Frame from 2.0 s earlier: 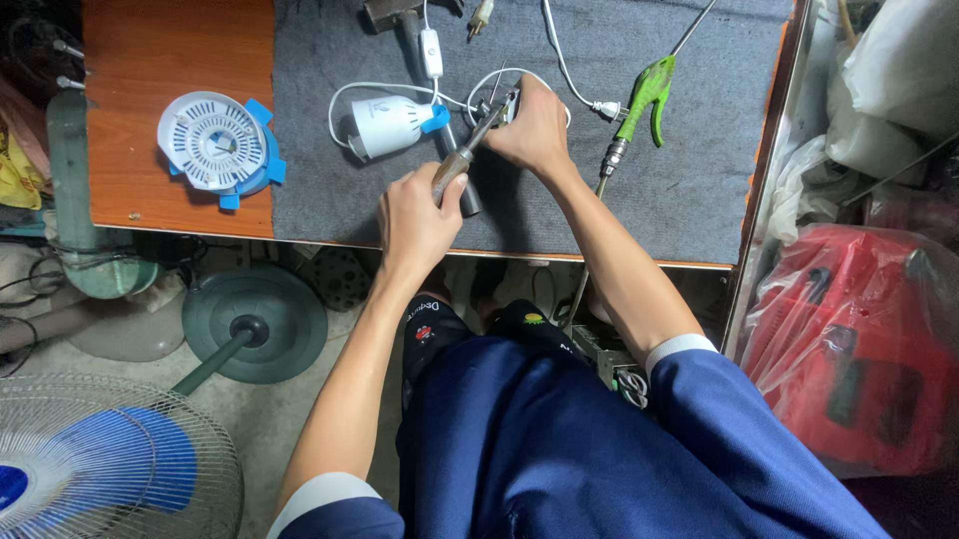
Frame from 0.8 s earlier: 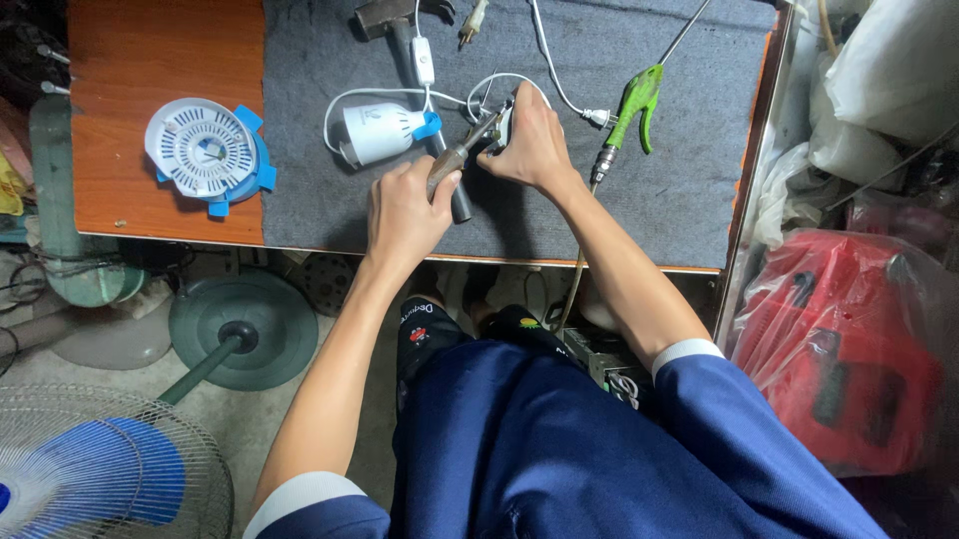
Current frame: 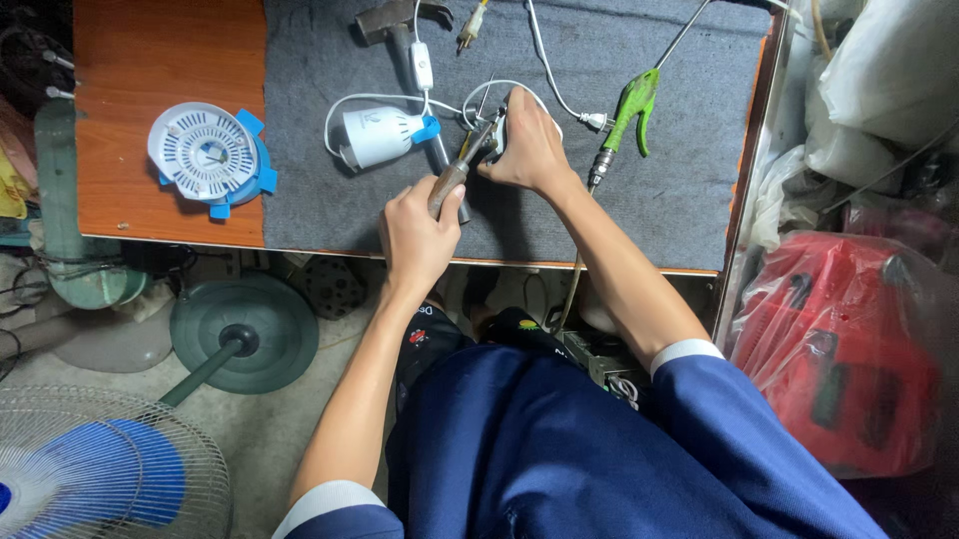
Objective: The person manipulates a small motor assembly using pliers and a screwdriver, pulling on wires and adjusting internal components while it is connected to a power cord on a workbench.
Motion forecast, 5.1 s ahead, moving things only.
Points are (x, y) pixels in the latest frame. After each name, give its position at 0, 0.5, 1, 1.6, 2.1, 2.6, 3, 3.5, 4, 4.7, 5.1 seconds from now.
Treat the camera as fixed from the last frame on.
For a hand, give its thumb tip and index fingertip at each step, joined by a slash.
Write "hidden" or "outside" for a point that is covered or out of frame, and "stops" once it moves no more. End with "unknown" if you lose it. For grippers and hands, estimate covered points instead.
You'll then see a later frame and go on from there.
wooden-handled screwdriver: (456, 171) (449, 151) (459, 156) (462, 161) (461, 158) (463, 167) (461, 173) (459, 179) (466, 181) (410, 161) (446, 115)
small electric motor assembly: (496, 133) (500, 132) (502, 132) (501, 130) (501, 131) (499, 134) (497, 135) (499, 137) (499, 140) (531, 141) (542, 171)
gray cylindrical motor cap: hidden hidden hidden hidden hidden hidden hidden hidden (476, 153) (476, 153) (506, 188)
left hand: (458, 188)/(447, 189) (445, 170)/(422, 172) (455, 181)/(432, 173) (459, 186)/(439, 183) (457, 183)/(426, 186) (460, 187)/(439, 203) (461, 190)/(444, 213) (453, 192)/(439, 224) (460, 198)/(455, 224) (409, 180)/(396, 202) (470, 155)/(456, 152)
right hand: (481, 162)/(516, 109) (479, 145)/(507, 117) (480, 150)/(504, 112) (469, 146)/(508, 116) (471, 140)/(508, 114) (470, 144)/(505, 119) (469, 146)/(506, 125) (468, 149)/(506, 124) (472, 152)/(509, 120) (518, 139)/(512, 134) (558, 95)/(502, 158)

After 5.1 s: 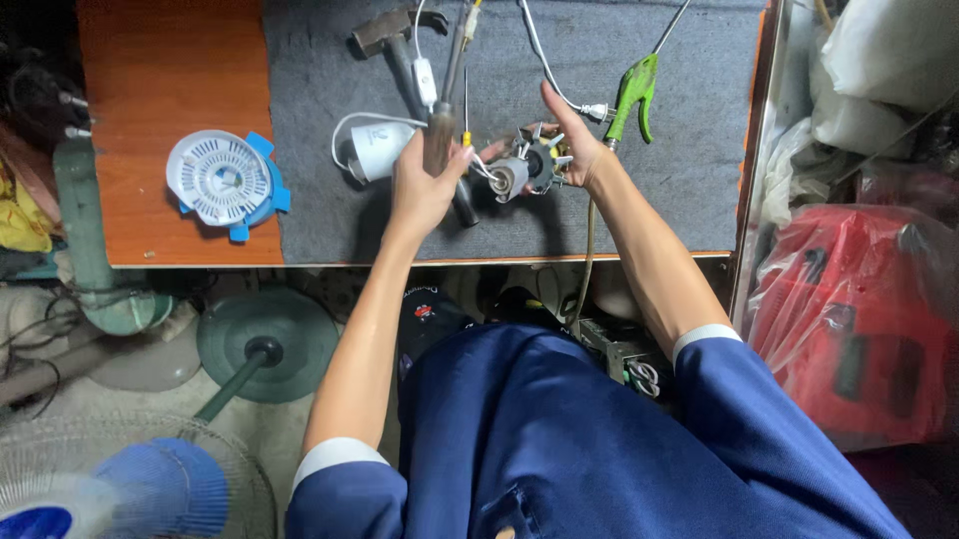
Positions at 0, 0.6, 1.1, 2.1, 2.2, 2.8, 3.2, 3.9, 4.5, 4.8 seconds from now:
wooden-handled screwdriver: (444, 111) (488, 95) (488, 66) (462, 136) (463, 137) (472, 146) (475, 150) (481, 169) (507, 181) (500, 164)
small electric motor assembly: (539, 159) (535, 168) (543, 132) (533, 110) (536, 109) (535, 112) (534, 110) (534, 123) (536, 117) (535, 111)
gray cylindrical motor cap: (506, 178) (514, 167) (540, 126) (550, 107) (552, 106) (548, 109) (548, 107) (564, 118) stops
left hand: (470, 148)/(455, 147) (513, 175)/(510, 147) (530, 115)/(505, 114) (461, 144)/(436, 160) (461, 145)/(435, 161) (473, 154)/(453, 175) (477, 156)/(465, 185) (488, 177)/(470, 202) (515, 187)/(514, 215) (504, 169)/(501, 194)
right hand: (549, 83)/(500, 150) (562, 89)/(499, 141) (572, 127)/(576, 112) (508, 132)/(536, 86) (509, 120)/(534, 88) (525, 88)/(531, 87) (528, 90)/(531, 88) (532, 97)/(530, 92) (537, 93)/(532, 88) (538, 90)/(536, 85)

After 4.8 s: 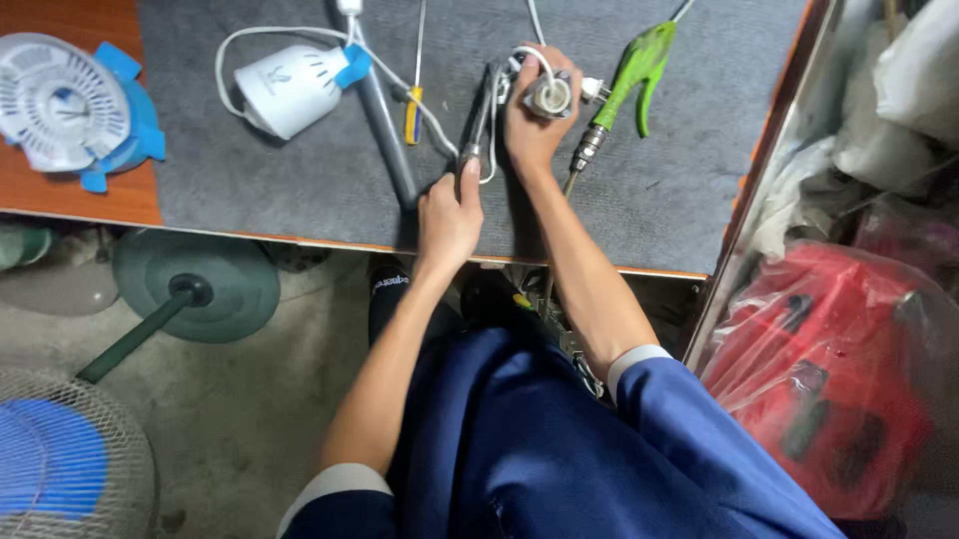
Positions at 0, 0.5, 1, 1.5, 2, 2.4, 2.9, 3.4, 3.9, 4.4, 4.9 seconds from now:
wooden-handled screwdriver: (472, 151) (442, 162) (429, 161) (409, 150) (393, 124) (404, 152) (406, 146) (392, 133) (422, 119) (439, 116) (432, 122)
small electric motor assembly: (524, 87) (517, 84) (519, 91) (515, 92) (496, 118) (500, 125) (507, 130) (507, 122) (515, 110) (521, 97) (515, 96)
gray cylindrical motor cap: (550, 96) (568, 73) (553, 76) (523, 80) (458, 117) stops
left hand: (474, 160)/(471, 186) (442, 176)/(427, 208) (428, 174)/(409, 198) (409, 160)/(395, 200) (387, 138)/(385, 181) (401, 165)/(374, 181) (406, 160)/(370, 158) (393, 149)/(357, 152) (418, 139)/(378, 131) (433, 137)/(392, 114) (428, 147)/(389, 126)
right hand: (530, 60)/(529, 53) (537, 38)/(527, 46) (509, 50)/(523, 43) (492, 125)/(531, 70) (493, 145)/(511, 94) (492, 143)/(527, 92) (499, 149)/(519, 95) (483, 151)/(506, 89) (480, 139)/(516, 75) (485, 109)/(514, 71) (491, 101)/(515, 74)

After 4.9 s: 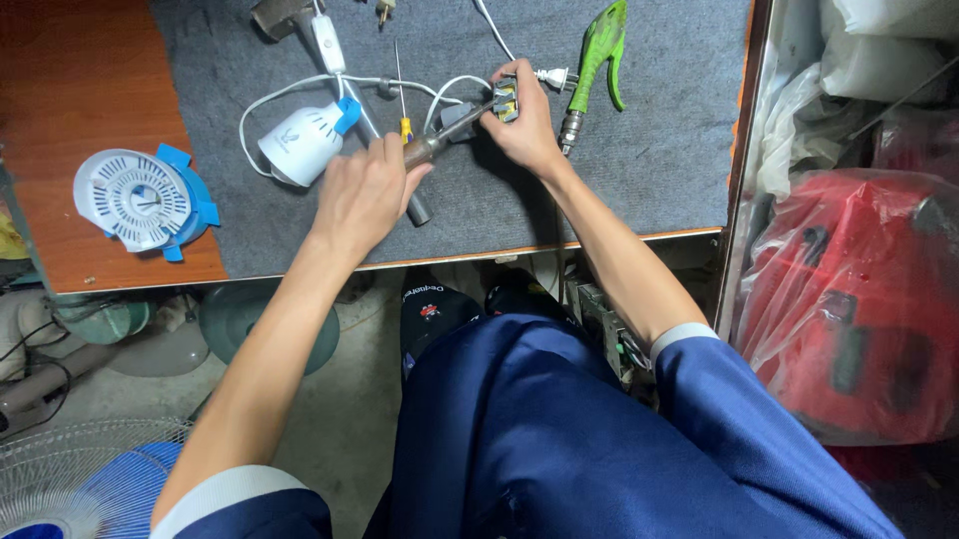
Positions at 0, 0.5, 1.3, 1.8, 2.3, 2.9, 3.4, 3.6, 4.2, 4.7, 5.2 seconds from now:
wooden-handled screwdriver: (429, 147) (434, 164) (431, 150) (435, 163) (432, 147) (438, 136) (431, 157) (428, 145) (433, 134) (446, 143) (432, 124)
left hand: (430, 169)/(393, 159) (437, 181)/(404, 186) (433, 172)/(396, 167) (435, 177)/(411, 181) (430, 174)/(395, 167) (433, 164)/(394, 162) (427, 167)/(416, 182) (421, 158)/(395, 178) (423, 166)/(394, 154) (443, 168)/(409, 172) (427, 153)/(393, 151)
right hand: (484, 112)/(501, 82) (483, 111)/(502, 84) (484, 113)/(502, 84) (482, 113)/(501, 84) (477, 111)/(497, 81) (478, 105)/(498, 81) (479, 109)/(496, 81) (470, 131)/(494, 72) (483, 134)/(499, 76) (498, 123)/(501, 67) (498, 120)/(495, 61)

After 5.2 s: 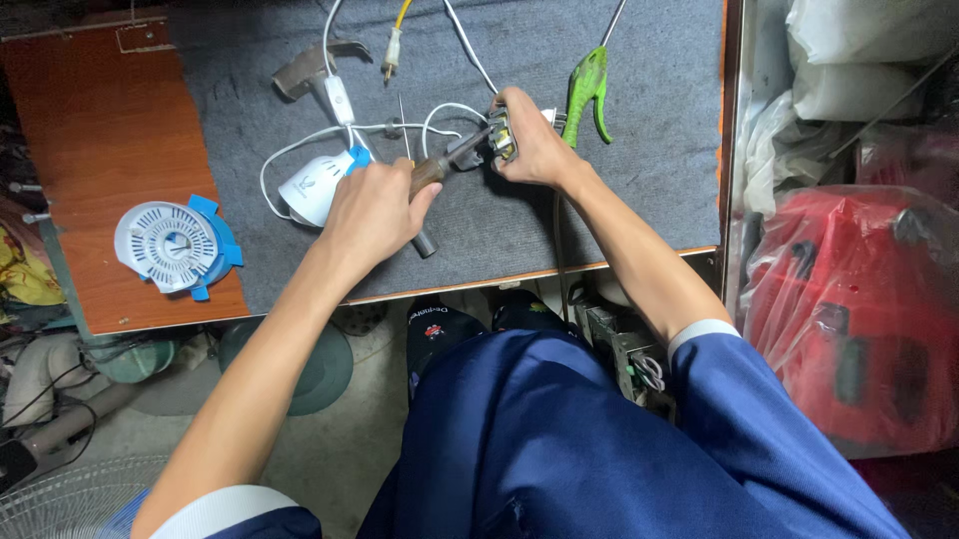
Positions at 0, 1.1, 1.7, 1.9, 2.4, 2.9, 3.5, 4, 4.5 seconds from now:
wooden-handled screwdriver: (441, 165) (441, 168) (435, 174) (432, 174) (431, 192) (425, 184) (434, 176) (432, 170) (432, 165)
left hand: (436, 191)/(406, 190) (437, 191)/(407, 197) (431, 200)/(401, 200) (426, 200)/(396, 197) (431, 215)/(408, 211) (421, 216)/(389, 210) (432, 194)/(420, 218) (434, 195)/(407, 198) (432, 192)/(399, 186)
right hand: (502, 155)/(497, 102) (482, 161)/(494, 121) (489, 158)/(497, 126) (483, 151)/(498, 117) (483, 148)/(492, 117) (474, 153)/(487, 111) (479, 135)/(491, 92) (493, 138)/(506, 92) (493, 142)/(499, 92)

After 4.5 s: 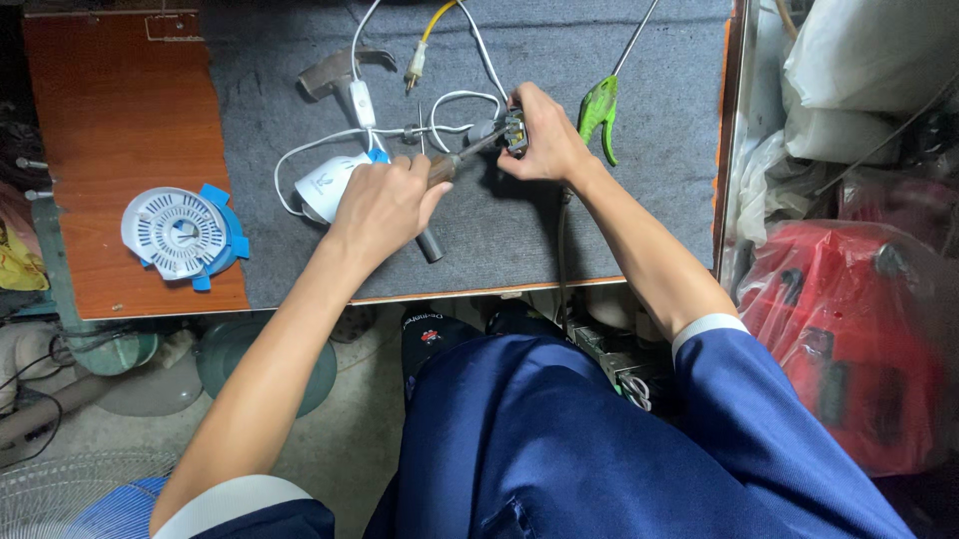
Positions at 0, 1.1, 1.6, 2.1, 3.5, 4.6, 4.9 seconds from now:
wooden-handled screwdriver: (450, 163) (458, 161) (458, 170) (464, 169) (477, 186) (473, 187) (451, 188)
left hand: (449, 189)/(416, 181) (454, 192)/(430, 169) (458, 193)/(432, 197) (465, 193)/(434, 202) (482, 206)/(466, 220) (474, 206)/(473, 227) (452, 204)/(447, 227)
right hand: (504, 149)/(514, 101) (500, 135)/(521, 102) (488, 130)/(513, 102) (503, 130)/(521, 108) (507, 130)/(522, 107) (487, 150)/(517, 110) (481, 150)/(501, 113)

